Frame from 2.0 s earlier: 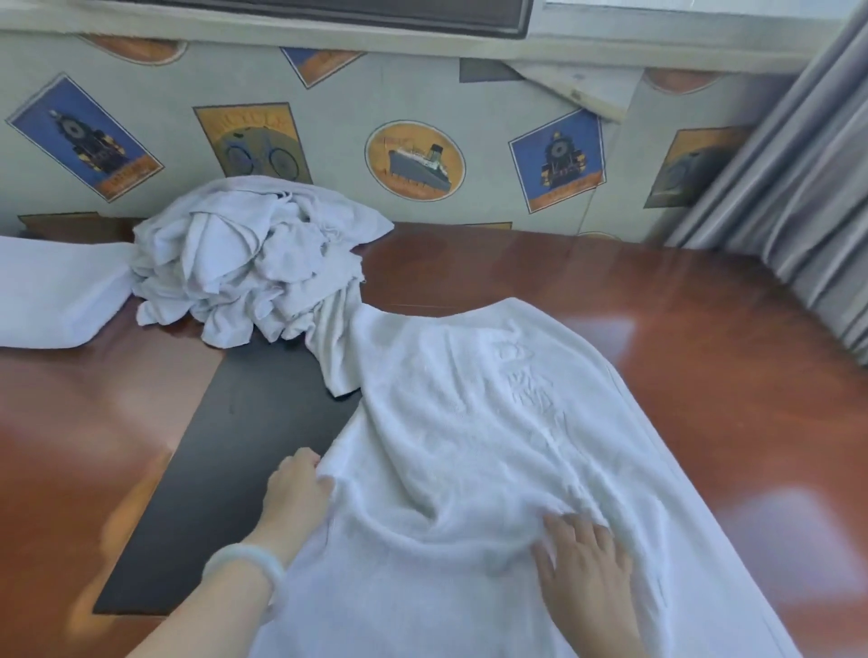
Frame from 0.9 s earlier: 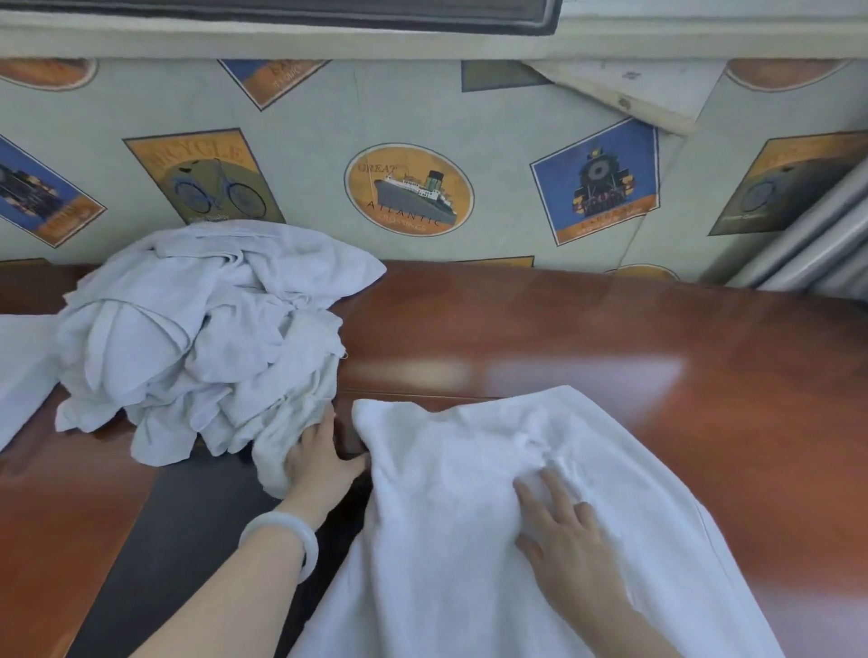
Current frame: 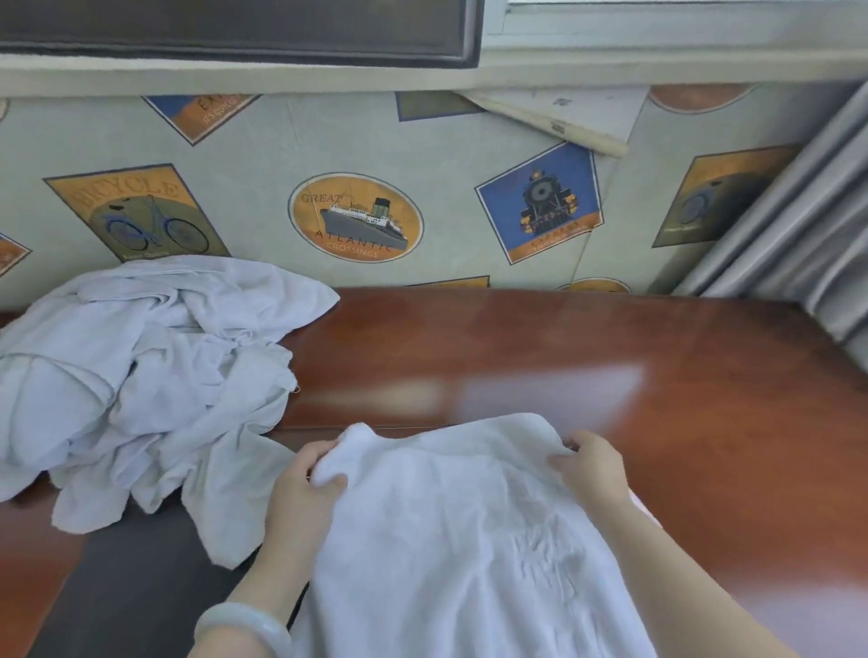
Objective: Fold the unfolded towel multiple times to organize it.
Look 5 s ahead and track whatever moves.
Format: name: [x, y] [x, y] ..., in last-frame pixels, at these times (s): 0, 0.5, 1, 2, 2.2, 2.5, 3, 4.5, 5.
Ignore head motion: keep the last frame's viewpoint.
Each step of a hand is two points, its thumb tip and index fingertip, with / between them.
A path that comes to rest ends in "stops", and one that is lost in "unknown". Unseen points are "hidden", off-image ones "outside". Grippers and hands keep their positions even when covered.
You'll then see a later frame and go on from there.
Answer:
white towel with embossed characters: [468, 556] [513, 621] [523, 622] [625, 608] [627, 581] [622, 565] [675, 507] [545, 486] [533, 472]
left hand: [340, 482]/[350, 452] [539, 574]/[546, 565] [566, 573]/[580, 571] [716, 493]/[720, 506] [695, 470]/[712, 481] [721, 472]/[715, 482] [625, 497]/[589, 486] [509, 424]/[515, 427] [480, 407]/[477, 402]
right hand: [564, 465]/[566, 461] [638, 577]/[607, 561] [630, 473]/[633, 463] [772, 479]/[741, 455] [743, 510]/[757, 483] [717, 469]/[731, 476] outside/[860, 428] [670, 410]/[659, 409] [651, 400]/[642, 401]

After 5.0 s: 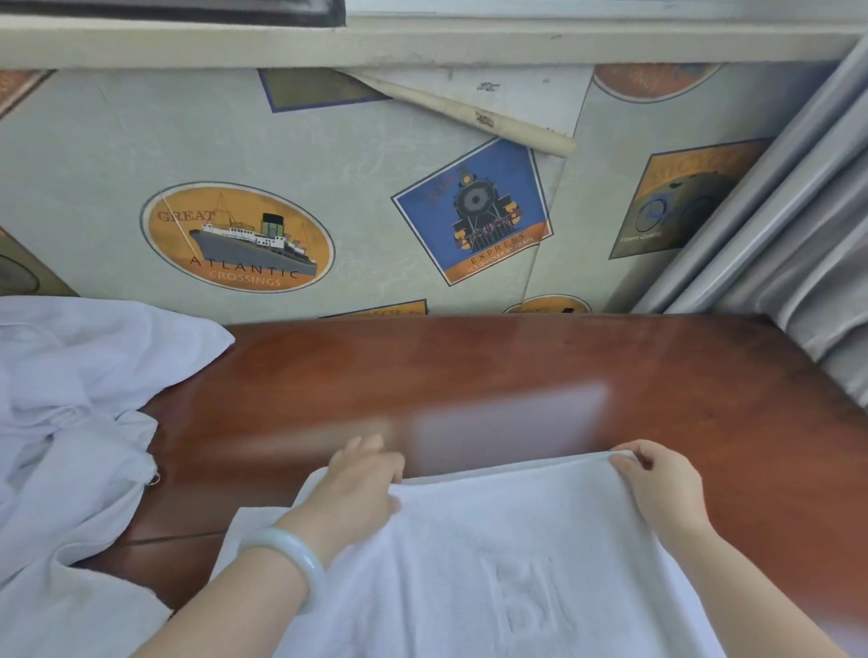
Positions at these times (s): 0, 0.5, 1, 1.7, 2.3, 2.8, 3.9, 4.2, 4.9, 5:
white towel with embossed characters: [475, 577] [485, 580] [452, 579] outside [437, 634] [373, 603] [384, 614] [356, 623] [337, 642] [343, 648]
left hand: [403, 488]/[398, 483] [405, 474]/[363, 470] [369, 455]/[374, 453] [250, 633]/outside [160, 516]/[177, 525] [110, 523]/[129, 510] [152, 542]/[154, 543] [100, 488]/[75, 506] [100, 551]/[38, 593] [75, 570]/[61, 588]
right hand: [619, 458]/[608, 461] [630, 475]/[618, 473] [469, 527]/[460, 489] [473, 595]/[480, 537] [447, 550]/[461, 503] [436, 541]/[453, 492] [409, 548]/[380, 524] [377, 540]/[372, 492] [425, 540]/[443, 492] [433, 550]/[456, 504]

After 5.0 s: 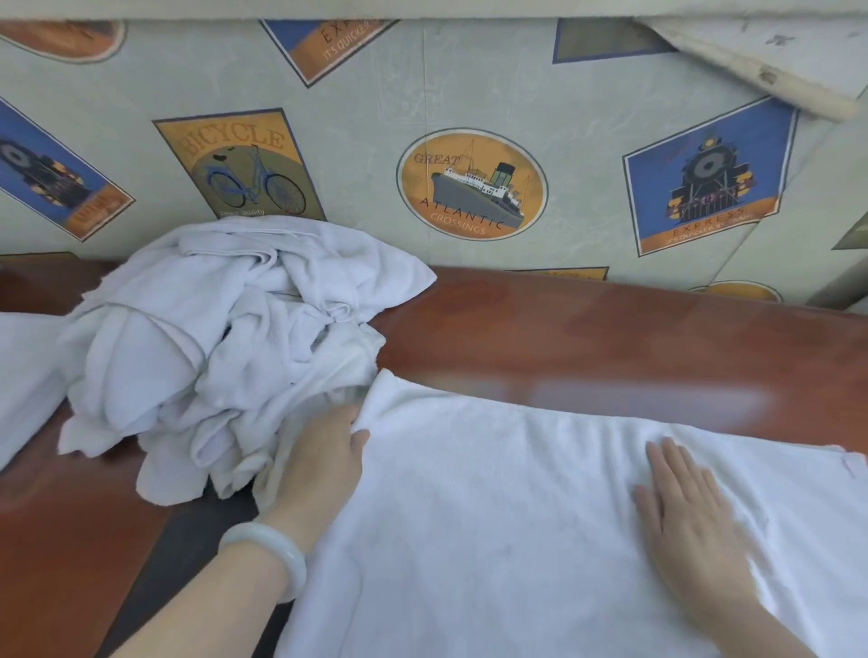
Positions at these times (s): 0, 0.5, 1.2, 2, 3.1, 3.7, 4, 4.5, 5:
white towel with embossed characters: [570, 543] [597, 609] outside outside outside [584, 555] [556, 486] [521, 495] [554, 514]
left hand: [358, 426]/[351, 437] [302, 545]/[315, 570] [325, 595]/[338, 522] [324, 639]/[329, 642] outside/[407, 601] [483, 521]/[460, 474] [409, 463]/[398, 438] [384, 422]/[378, 380] [646, 495]/[643, 455]
right hand: [649, 486]/[658, 457] [602, 562]/[581, 507] outside/[618, 625] outside/[643, 606] outside/[866, 648] [619, 533]/[620, 471] [550, 463]/[555, 420] [474, 450]/[487, 416] [657, 491]/[647, 449]

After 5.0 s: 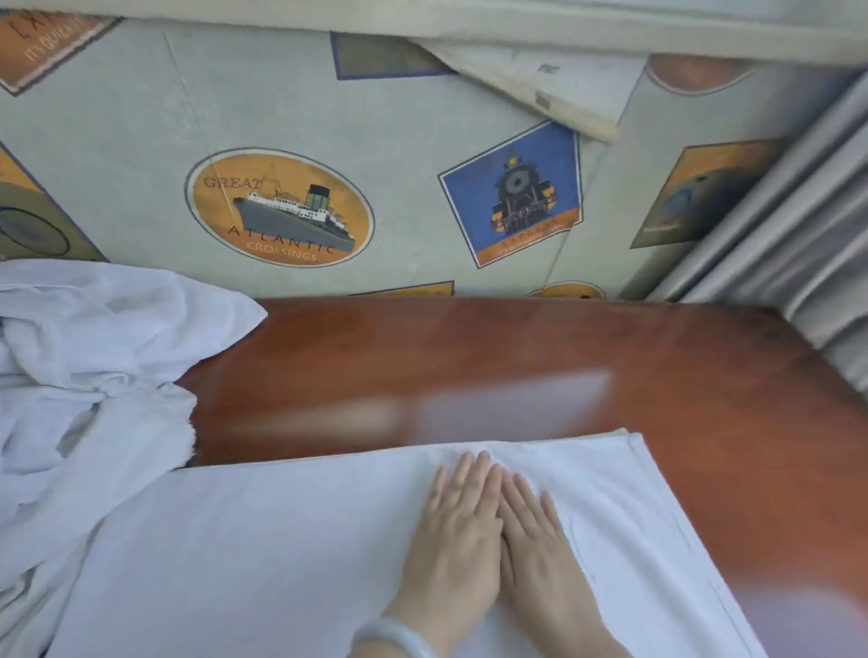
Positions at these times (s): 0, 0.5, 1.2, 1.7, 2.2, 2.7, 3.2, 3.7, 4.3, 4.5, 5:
white towel with embossed characters: [400, 570] [432, 551] [447, 553] [400, 643] outside outside outside outside outside outside [499, 588]
left hand: [487, 524]/[486, 478] [499, 512]/[474, 465] [493, 510]/[474, 463] [500, 524]/[481, 460] outside/[303, 592] outside outside outside outside outside [426, 541]/[390, 479]
right hand: [495, 519]/[487, 472] [644, 447]/[630, 421] [591, 466]/[587, 453] [587, 468]/[605, 430] [555, 621]/[578, 546] outside/[644, 629] outside outside outside outside [585, 501]/[587, 447]

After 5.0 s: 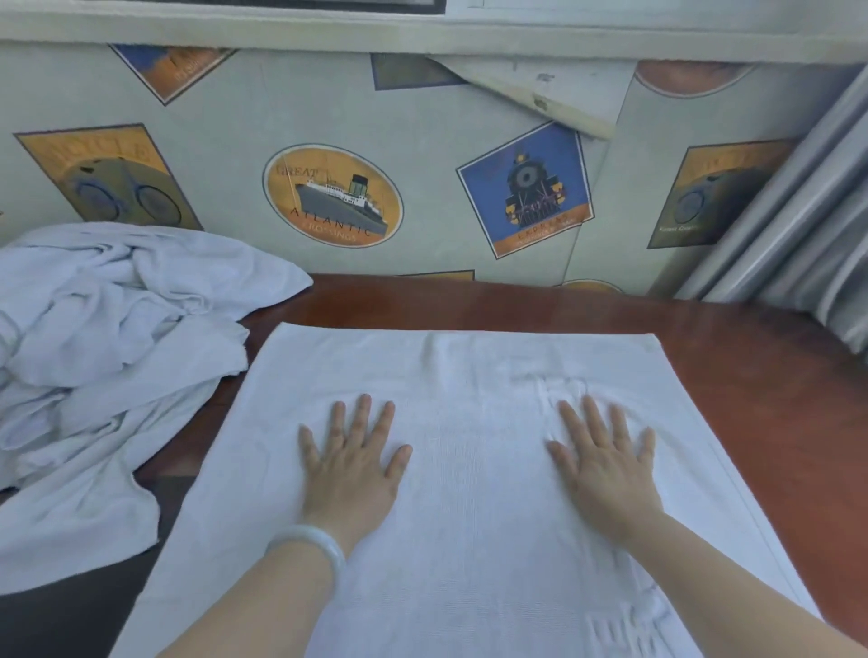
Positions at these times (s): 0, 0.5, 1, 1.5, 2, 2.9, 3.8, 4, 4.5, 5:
white towel with embossed characters: [468, 502] [470, 527] outside outside outside outside outside outside outside outside
left hand: [405, 444]/[386, 399] [363, 537]/[348, 487] outside outside outside outside outside outside outside outside
right hand: [557, 438]/[569, 399] [524, 537]/[533, 476] outside outside outside outside outside outside outside outside

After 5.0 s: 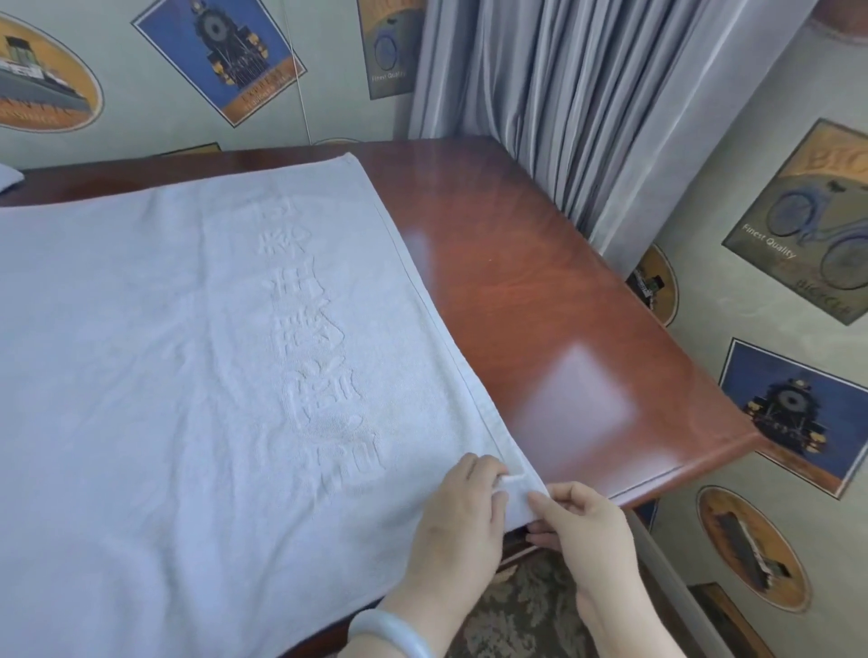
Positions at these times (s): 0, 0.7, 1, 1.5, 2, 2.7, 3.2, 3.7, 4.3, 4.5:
white towel with embossed characters: [217, 400] [212, 403] [213, 394] [208, 401] [209, 391] [181, 340] [178, 331] [160, 318] [143, 319] [148, 314]
left hand: [503, 491]/[509, 478] [385, 490]/[369, 443] [397, 472]/[385, 430] [247, 448]/[231, 409] [242, 435]/[225, 413] [271, 414]/[271, 361] [142, 384]/[145, 367] outside outside outside
right hand: [532, 502]/[529, 504] [532, 488]/[538, 508] [511, 452]/[528, 433] [448, 473]/[458, 425] [359, 399]/[365, 365] [318, 361]/[339, 339] [296, 347]/[310, 313] [141, 370]/[150, 344] [81, 406]/[105, 368] [83, 414]/[114, 375]

